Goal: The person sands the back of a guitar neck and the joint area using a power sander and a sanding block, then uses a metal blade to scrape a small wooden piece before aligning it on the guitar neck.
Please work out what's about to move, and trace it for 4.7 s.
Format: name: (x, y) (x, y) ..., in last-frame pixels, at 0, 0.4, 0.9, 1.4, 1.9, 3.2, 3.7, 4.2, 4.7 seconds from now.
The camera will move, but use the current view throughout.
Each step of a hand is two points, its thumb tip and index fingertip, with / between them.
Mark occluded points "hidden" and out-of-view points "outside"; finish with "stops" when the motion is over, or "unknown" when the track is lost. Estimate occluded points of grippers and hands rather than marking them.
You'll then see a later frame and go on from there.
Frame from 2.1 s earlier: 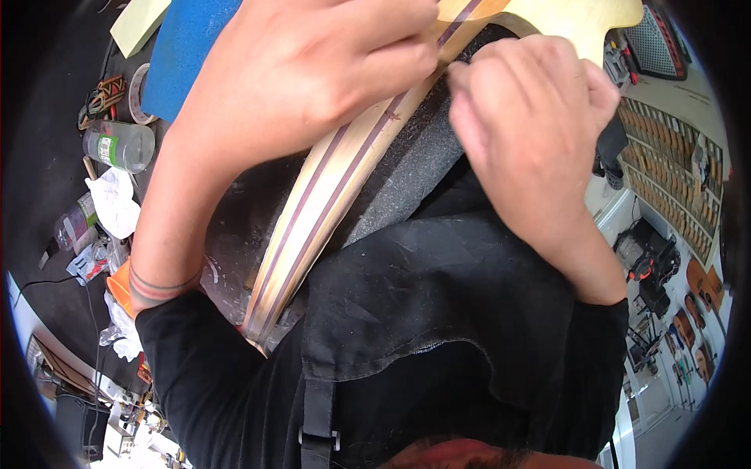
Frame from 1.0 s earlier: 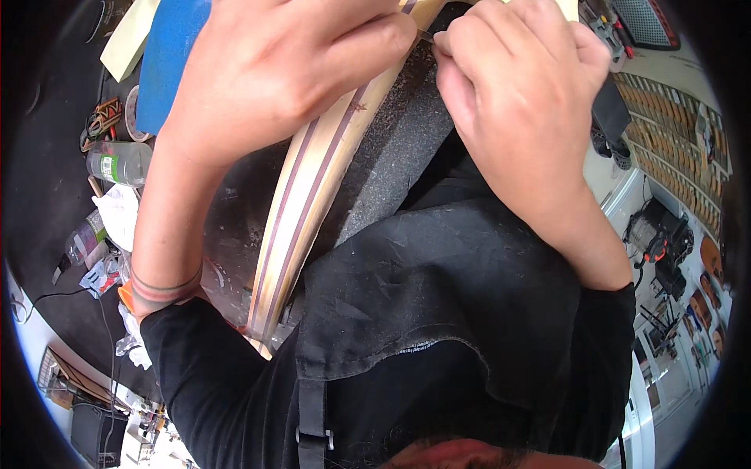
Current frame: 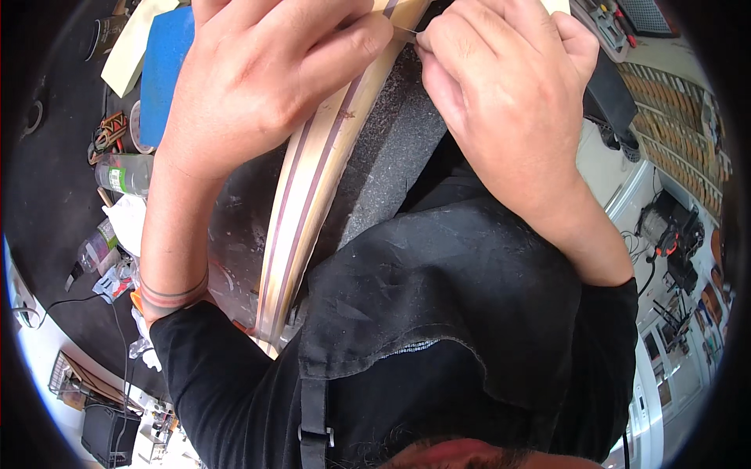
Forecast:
thin metal scraper blade: (405, 34) (394, 47) (384, 53) (380, 53) (380, 42) (392, 33) (384, 50) (388, 53) (391, 51)
left hand: (363, 48)/(385, 16) (334, 62)/(372, 26) (347, 63)/(371, 28) (323, 71)/(346, 36) (332, 40)/(341, 27) (344, 36)/(351, 19) (341, 62)/(350, 37) (339, 64)/(344, 42) (345, 52)/(352, 28)
right hand: (445, 50)/(455, 52) (433, 77)/(434, 64) (423, 81)/(431, 74) (419, 74)/(433, 73) (422, 66)/(424, 60) (430, 46)/(409, 18) (420, 61)/(411, 54) (426, 71)/(414, 60) (438, 69)/(436, 65)

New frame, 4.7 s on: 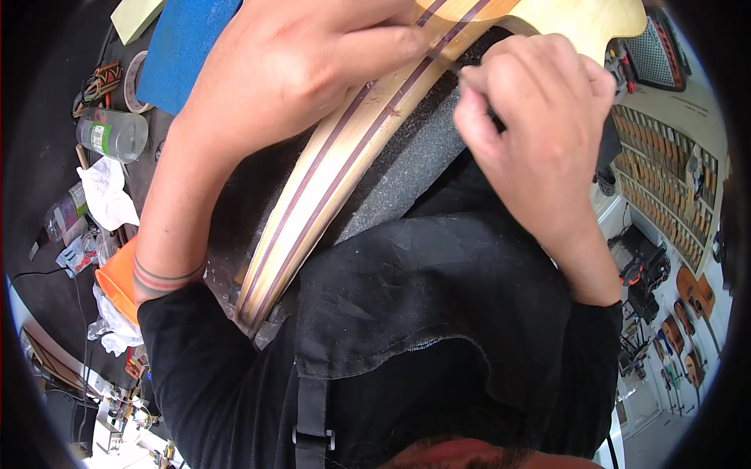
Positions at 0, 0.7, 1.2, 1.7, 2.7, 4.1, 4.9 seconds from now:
thin metal scraper blade: (444, 61) (436, 56) (447, 46) (447, 48) (453, 34) (432, 75) (445, 46)
left hand: (399, 49)/(416, 28) (408, 46)/(414, 35) (410, 46)/(430, 27) (395, 36)/(422, 23) (406, 15)/(416, 8) (397, 53)/(415, 40) (407, 28)/(422, 26)
right hand: (476, 88)/(482, 86) (483, 83)/(487, 67) (475, 72)/(474, 59) (478, 75)/(480, 68) (490, 67)/(495, 59) (450, 91)/(459, 92) (473, 66)/(471, 54)

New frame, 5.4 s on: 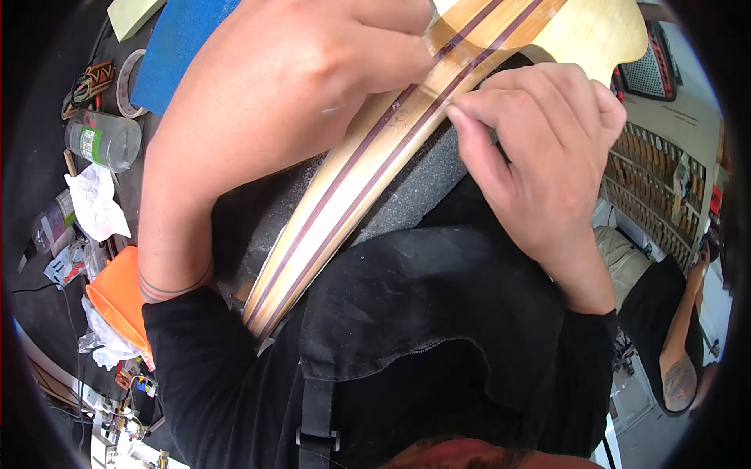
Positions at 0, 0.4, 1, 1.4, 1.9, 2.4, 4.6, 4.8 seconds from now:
thin metal scraper blade: (433, 94) (453, 64) (443, 87) (471, 58) (464, 72) (465, 88) (468, 90) (466, 84)
left hand: (405, 72)/(407, 74) (425, 42)/(425, 38) (414, 66)/(414, 57) (434, 60)/(438, 41) (434, 76)/(444, 53) (445, 81)/(457, 54) (437, 85)/(454, 59) (446, 75)/(461, 55)
right hand: (474, 109)/(476, 99) (487, 90)/(480, 77) (480, 101)/(481, 96) (490, 81)/(498, 84) (485, 90)/(490, 93) (489, 98)/(492, 99) (486, 117)/(485, 105) (489, 110)/(488, 100)

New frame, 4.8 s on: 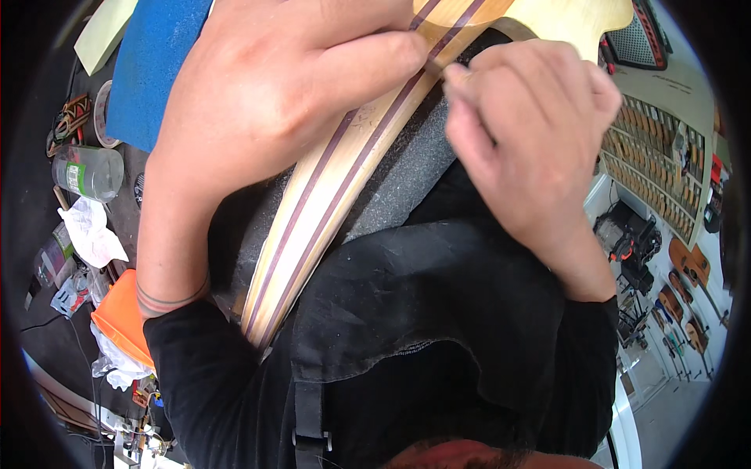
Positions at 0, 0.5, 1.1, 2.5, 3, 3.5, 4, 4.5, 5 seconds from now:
thin metal scraper blade: (433, 68) (424, 55) (408, 56) (427, 37) (408, 66) (423, 49) (420, 55) (429, 32) (422, 44)
left hand: (407, 61)/(419, 37) (374, 49)/(394, 26) (369, 49)/(369, 35) (375, 27)/(381, 21) (380, 71)/(375, 51) (372, 53)/(370, 31) (388, 51)/(390, 33) (386, 36)/(392, 15) (383, 43)/(385, 28)
right hand: (465, 93)/(460, 82) (471, 78)/(458, 56) (452, 78)/(441, 64) (458, 59)/(454, 43) (442, 79)/(430, 66) (456, 68)/(445, 50) (456, 72)/(445, 55) (469, 57)/(456, 41) (460, 65)/(447, 46)

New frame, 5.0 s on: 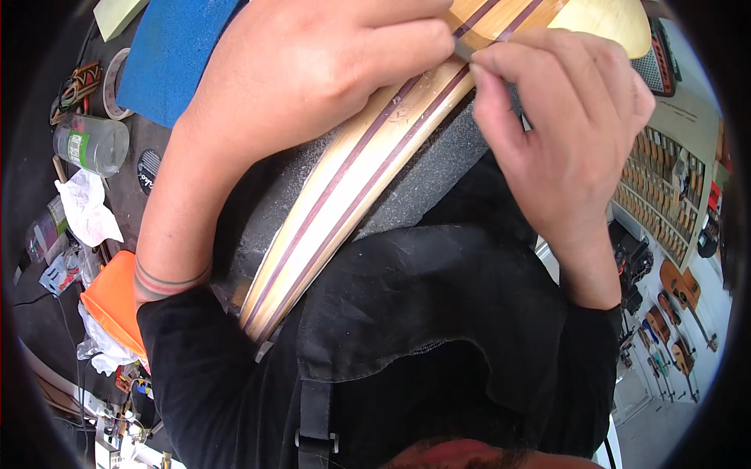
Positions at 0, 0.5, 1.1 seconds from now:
thin metal scraper blade: (462, 52) (454, 61) (461, 31)
left hand: (424, 46)/(433, 31) (413, 54)/(419, 40) (399, 41)/(395, 30)
right hand: (492, 76)/(486, 58) (486, 78)/(481, 63) (497, 52)/(491, 29)

